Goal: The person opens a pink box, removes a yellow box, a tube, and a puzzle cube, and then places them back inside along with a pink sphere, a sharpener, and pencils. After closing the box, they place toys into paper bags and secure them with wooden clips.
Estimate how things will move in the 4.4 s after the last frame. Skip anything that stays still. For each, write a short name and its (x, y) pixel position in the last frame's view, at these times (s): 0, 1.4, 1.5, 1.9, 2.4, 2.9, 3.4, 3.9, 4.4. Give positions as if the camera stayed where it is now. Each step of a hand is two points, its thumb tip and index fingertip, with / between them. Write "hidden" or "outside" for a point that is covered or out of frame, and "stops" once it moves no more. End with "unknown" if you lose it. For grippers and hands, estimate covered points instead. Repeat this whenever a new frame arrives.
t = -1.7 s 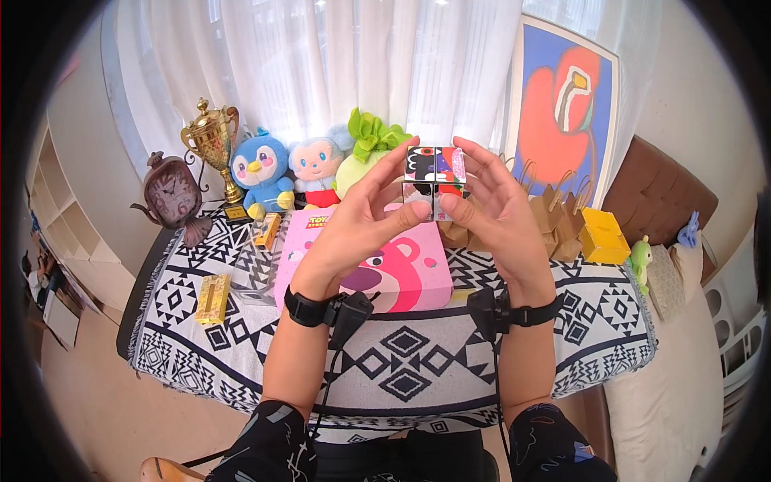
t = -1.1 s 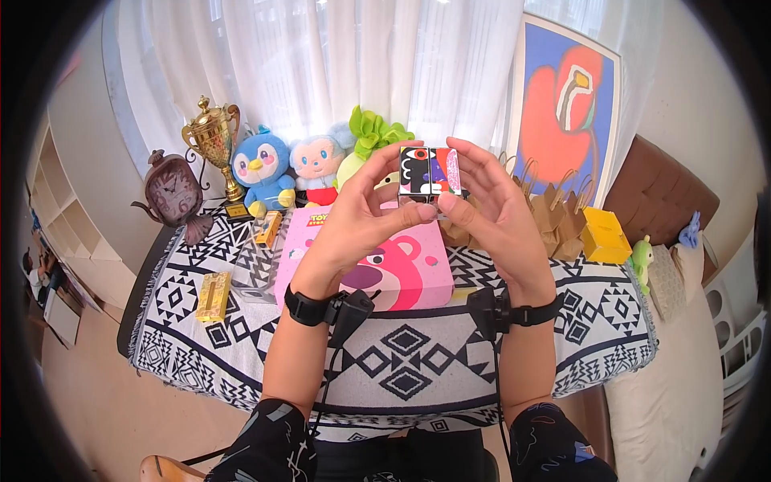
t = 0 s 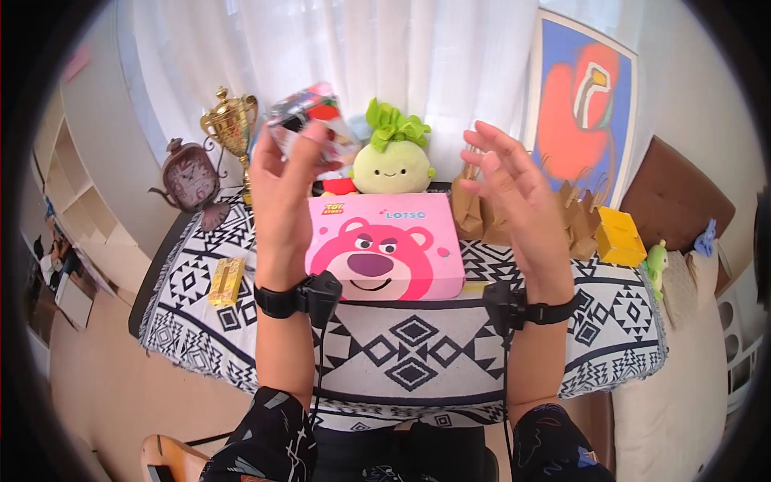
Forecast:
patterned puzzle cube: (308, 120) hidden hidden (208, 260) stops
yellow hand cream box: (282, 216) (282, 216) (282, 216) (288, 213) (294, 209) (361, 170) (463, 159) (459, 144) (458, 142)
left hand: (314, 126)/(310, 106) (263, 215)/(256, 211) (276, 219)/(271, 222) (286, 219)/(283, 211) (286, 222)/(277, 217) (341, 197)/(341, 194) (437, 190)/(428, 160) (414, 160)/(403, 130) (416, 151)/(400, 126)
right hand: (488, 155)/(475, 129) (483, 166)/(461, 152) (484, 167)/(462, 152) (492, 170)/(468, 158) (480, 184)/(461, 164) (477, 169)/(470, 152) (513, 147)/(506, 143) (500, 149)/(494, 143) (522, 141)/(492, 144)

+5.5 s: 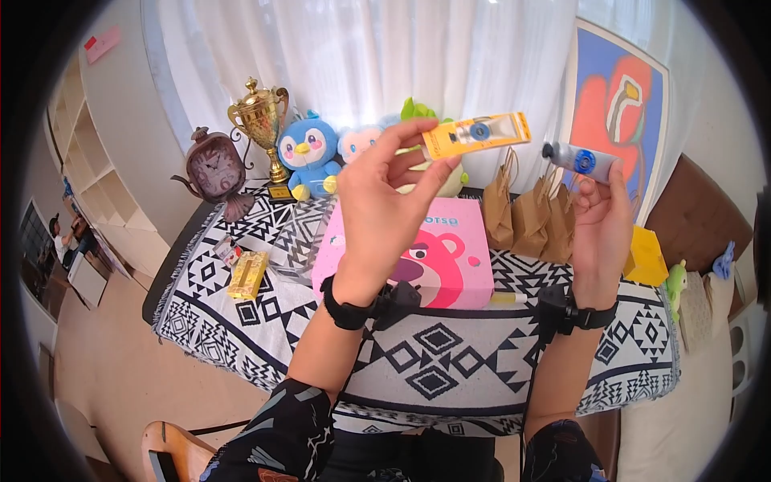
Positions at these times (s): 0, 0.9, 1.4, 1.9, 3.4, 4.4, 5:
yellow hand cream box: (477, 135) (468, 174) (523, 297) (527, 278) stops
silver hand cream tube: (581, 160) (556, 223) (582, 220) (554, 225) (223, 267) hidden hidden
left hand: (452, 160)/(434, 123) (445, 185)/(433, 156) (509, 282)/(518, 266) (534, 214)/(545, 231) (229, 273)/(219, 271) (220, 261)/(220, 265) (308, 182)/(313, 176)
right hand: (616, 165)/(602, 161) (582, 172)/(558, 174) (616, 173)/(589, 169) (579, 176)/(559, 174) (582, 185)/(559, 190) (594, 186)/(568, 189) (553, 179)/(547, 181)

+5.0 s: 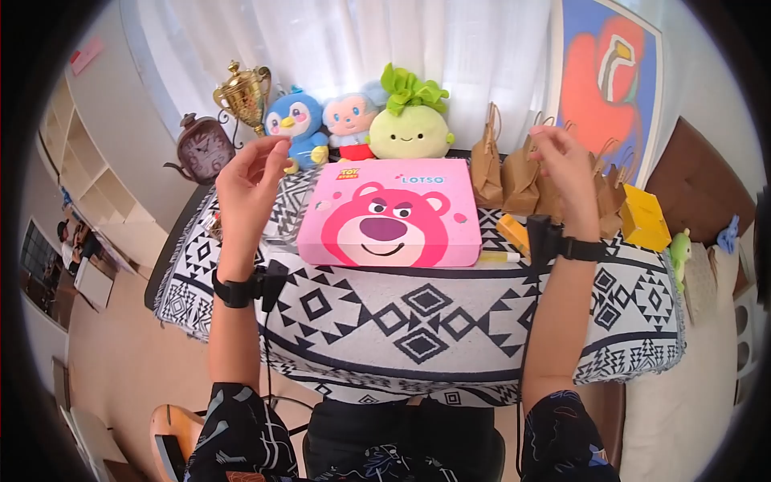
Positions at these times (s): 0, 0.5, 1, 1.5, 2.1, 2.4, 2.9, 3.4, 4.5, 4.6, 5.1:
small Lotso packet with black band: hidden hidden hidden hidden hidden (345, 177) (345, 177) (344, 177) (364, 145) (389, 141) (473, 140)
left hand: (279, 145)/(286, 140) (413, 126)/(404, 119) (317, 216)/(294, 200) (317, 227)/(290, 224) (268, 162)/(265, 159) (301, 81)/(293, 86) (372, 128)/(369, 132) (341, 173)/(329, 163) (353, 137)/(346, 145) (373, 135)/(369, 142) (385, 152)/(379, 149)
right hand: (534, 128)/(531, 133) (480, 153)/(491, 151) (459, 193)/(487, 232) (465, 197)/(487, 238) (515, 119)/(491, 141) (521, 112)/(505, 116) (502, 121)/(493, 127) (488, 126)/(481, 133) (474, 139)/(469, 140) (461, 147)/(461, 145) (473, 145)/(470, 139)

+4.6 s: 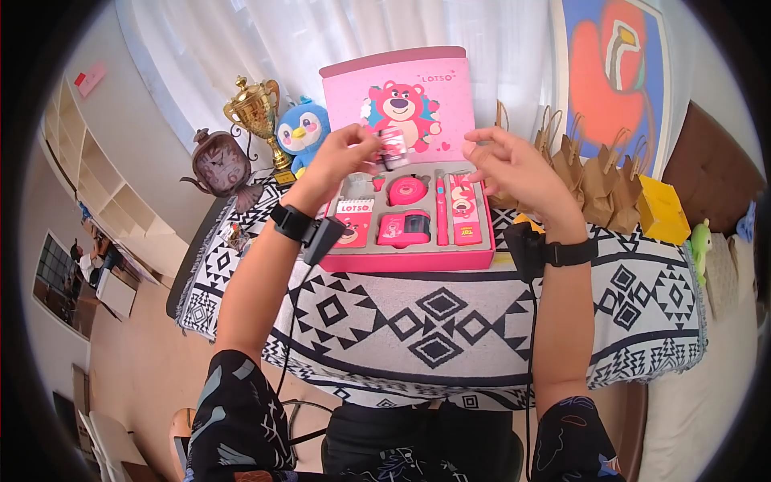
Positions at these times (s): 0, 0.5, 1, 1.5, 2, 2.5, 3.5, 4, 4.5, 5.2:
small Lotso packet with black band: (393, 147) (474, 140) (468, 143) (469, 144) (472, 149) (440, 187) (456, 207) (471, 155) (527, 177) (540, 293)
small pink strawberry eraser: (378, 183) (378, 183) (357, 180) (334, 176) (310, 173) (294, 216) (275, 281) stops
left hand: (379, 141)/(376, 149) (394, 158)/(388, 155) (376, 190)/(371, 178) (373, 182)/(373, 180) (312, 179)/(302, 180) (269, 274)/(265, 275) (438, 256)/(422, 180) (463, 194)/(442, 149) (431, 163)/(414, 140) (347, 152)/(328, 156)
right hand: (465, 148)/(467, 146) (477, 145)/(475, 139) (475, 147)/(472, 144) (475, 147)/(472, 143) (477, 150)/(472, 147) (442, 175)/(441, 178) (446, 182)/(452, 183) (442, 186)/(465, 134) (499, 193)/(518, 149) (526, 310)/(522, 274)

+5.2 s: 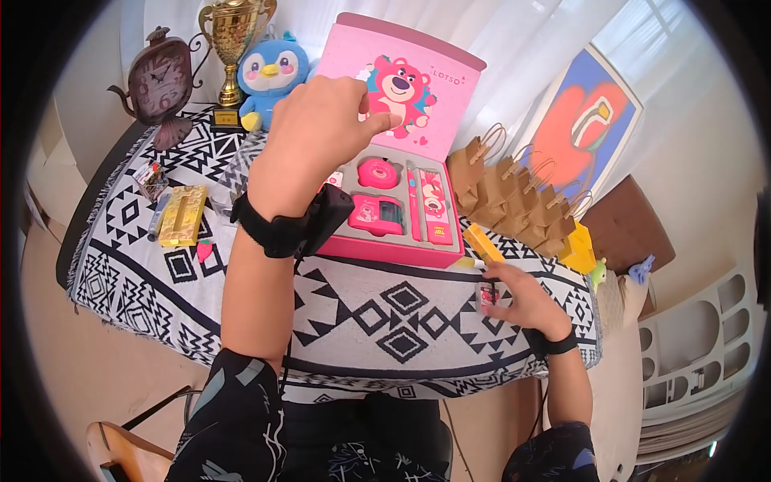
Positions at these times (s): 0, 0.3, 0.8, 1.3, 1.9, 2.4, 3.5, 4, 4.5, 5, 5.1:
Lotso spiral notepad: (334, 182) (334, 182) (334, 182) (325, 197) (422, 130) (447, 120) (560, 234) (524, 281) stops
left hand: (396, 122)/(355, 114) (376, 109)/(341, 101) (347, 49)/(322, 55) (339, 52)/(314, 62) (388, 122)/(374, 92) (407, 99)/(397, 89) (453, 196)/(466, 114) (390, 134)/(372, 75) (391, 136)/(365, 87) (382, 131)/(358, 86) (387, 131)/(362, 87)
right hand: (487, 310)/(487, 280) (459, 244)/(460, 220) (352, 179)/(357, 165) (313, 181)/(324, 165) (451, 122)/(452, 110) (458, 150)/(496, 103) (543, 265)/(571, 235) (512, 300)/(541, 288) (453, 213)/(472, 185) (364, 189)/(391, 166) (366, 189)/(393, 165)

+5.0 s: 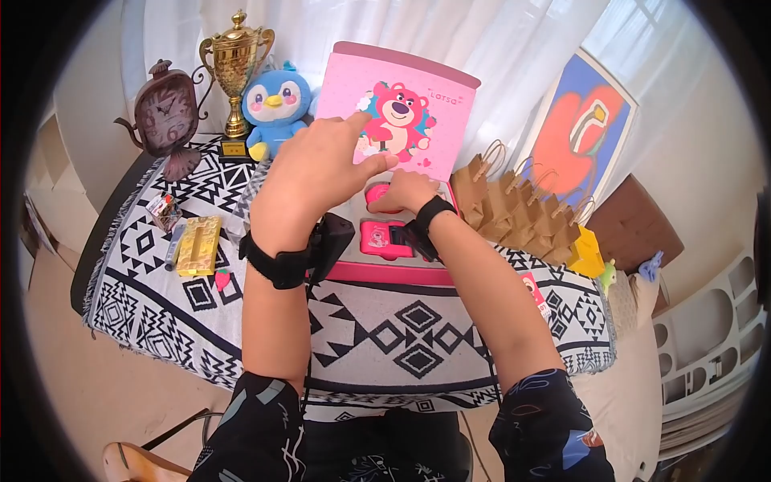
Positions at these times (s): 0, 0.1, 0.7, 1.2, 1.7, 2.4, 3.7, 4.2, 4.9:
pink and grey mini vacuum body: (383, 196) (385, 197) (403, 161) (450, 169) (467, 168) (499, 160) hidden (288, 309) (288, 309)
pink bowl-shaped mini vacuum cover: hidden hidden (384, 160) (426, 165) (433, 162) (430, 166) (505, 187) (467, 305) (468, 321)
left hand: (387, 161)/(361, 118) (391, 162)/(364, 120) (387, 185)/(371, 120) (430, 197)/(443, 130) (443, 197)/(443, 132) (439, 199)/(445, 129) (520, 238)/(507, 144) (473, 336)/(474, 281) (423, 289)/(416, 239)
right hand: (373, 213)/(397, 189) (375, 213)/(399, 188) (399, 156)/(413, 154) (462, 157)/(433, 157) (466, 188)/(462, 145) (497, 179)/(503, 135) (322, 337)/(339, 309) (487, 290)/(490, 284) (443, 251)/(449, 236)

